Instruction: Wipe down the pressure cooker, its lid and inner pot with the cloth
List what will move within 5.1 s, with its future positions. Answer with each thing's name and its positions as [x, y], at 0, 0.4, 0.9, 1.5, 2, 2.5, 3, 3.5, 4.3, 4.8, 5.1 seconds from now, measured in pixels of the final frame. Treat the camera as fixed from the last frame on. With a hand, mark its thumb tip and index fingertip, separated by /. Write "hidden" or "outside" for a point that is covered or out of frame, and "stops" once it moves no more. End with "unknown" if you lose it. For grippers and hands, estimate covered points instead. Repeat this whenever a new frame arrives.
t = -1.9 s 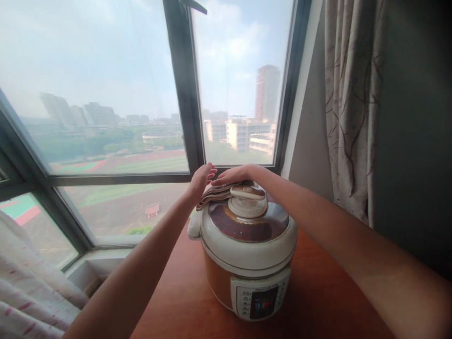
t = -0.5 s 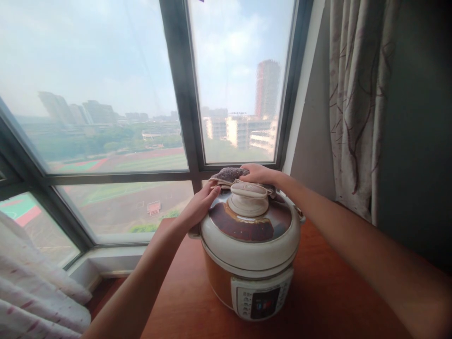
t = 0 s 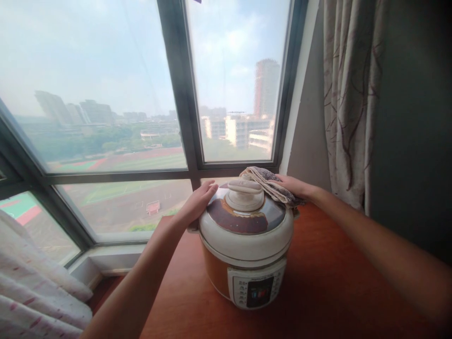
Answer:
gray patterned cloth: [272, 185] [288, 191] [285, 243] [267, 242] [301, 270] [291, 267] [248, 242] [238, 265] [209, 265] [217, 276] [218, 281]
left hand: [217, 185]/[218, 182] [216, 185]/[220, 187] [212, 186]/[214, 191] [200, 214]/[206, 201] [199, 215]/[205, 202] [198, 215]/[204, 202] [191, 218]/[193, 207] unknown
right hand: [266, 182]/[266, 182] [296, 200]/[292, 195] [288, 273]/[302, 243] [264, 281]/[274, 257] [315, 299]/[321, 286] [304, 277]/[310, 267] [220, 285]/[212, 269] [210, 320]/[190, 287] [220, 301]/[212, 290] [265, 239]/[254, 221] [265, 242]/[253, 221]

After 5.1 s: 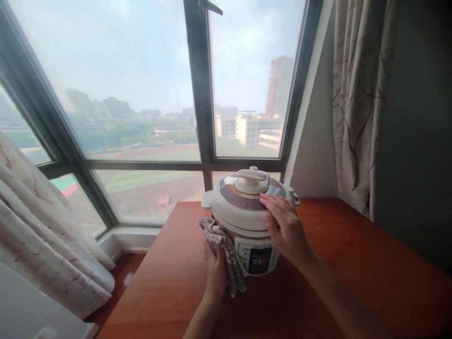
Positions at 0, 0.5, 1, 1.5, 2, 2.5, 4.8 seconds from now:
gray patterned cloth: [226, 250] [243, 258] [240, 227] [235, 251] [236, 256] [238, 261] hidden
left hand: [218, 242]/[209, 228] [257, 276]/[228, 255] [255, 245]/[231, 213] [244, 254]/[215, 236] unknown
right hand: [266, 216]/[258, 199] [267, 215]/[258, 201] [273, 215]/[257, 201] [272, 218]/[258, 201] [280, 204]/[272, 192] stops

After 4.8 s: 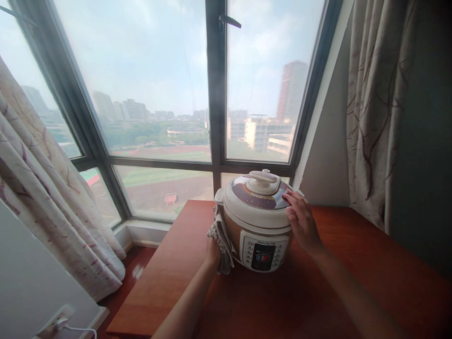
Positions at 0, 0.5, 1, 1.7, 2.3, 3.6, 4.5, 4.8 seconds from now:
gray patterned cloth: hidden [216, 221] [238, 248] [264, 242] [268, 241] [256, 259] [255, 263] [270, 256]
right hand: [288, 209]/[281, 197] [288, 209]/[282, 197] [288, 209]/[281, 197] [291, 207]/[284, 195] [270, 269]/[268, 247] [248, 280]/[240, 282] [246, 279]/[233, 280] [273, 282]/[263, 279]

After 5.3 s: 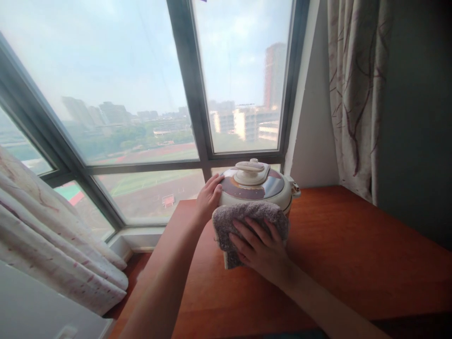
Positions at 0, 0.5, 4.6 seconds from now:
gray patterned cloth: [249, 226] [277, 248] [285, 227]
right hand: [239, 247]/[231, 236] [265, 259]/[289, 244] [284, 236]/[296, 219]

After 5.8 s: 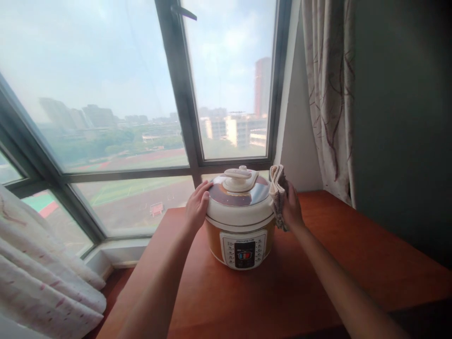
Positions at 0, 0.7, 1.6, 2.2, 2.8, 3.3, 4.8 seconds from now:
gray patterned cloth: hidden [255, 189] [235, 168] [248, 173] [250, 189] [244, 189] [203, 185]
left hand: [207, 192]/[213, 184] [208, 191]/[212, 184] [206, 191]/[200, 181] [205, 191]/[203, 182] [186, 189]/[194, 181] [194, 187]/[195, 179] [207, 187]/[207, 181]

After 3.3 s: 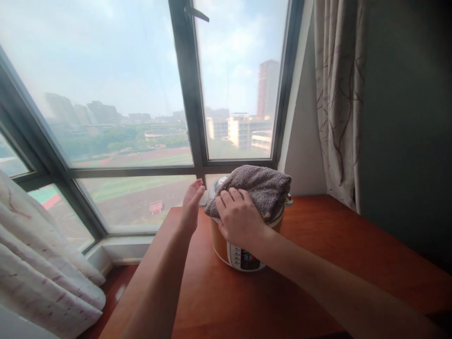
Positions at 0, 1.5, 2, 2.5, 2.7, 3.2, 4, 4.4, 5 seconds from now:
gray patterned cloth: [253, 190] [210, 184] [208, 199] [200, 193] stops
white and brown pressure cooker lid: [245, 197] [245, 197] [245, 197] [246, 196] [244, 197] [245, 198] [289, 173] [357, 203] [337, 244]
left hand: [202, 186]/[202, 178] [215, 187]/[214, 180] [210, 206]/[210, 196] unknown
right hand: [220, 218]/[216, 200] [272, 180]/[271, 171] [263, 176]/[262, 169] [234, 175]/[238, 170] [233, 178]/[239, 175] [233, 178]/[239, 175] [281, 148]/[289, 130] [348, 175]/[358, 160] [329, 218]/[326, 206]

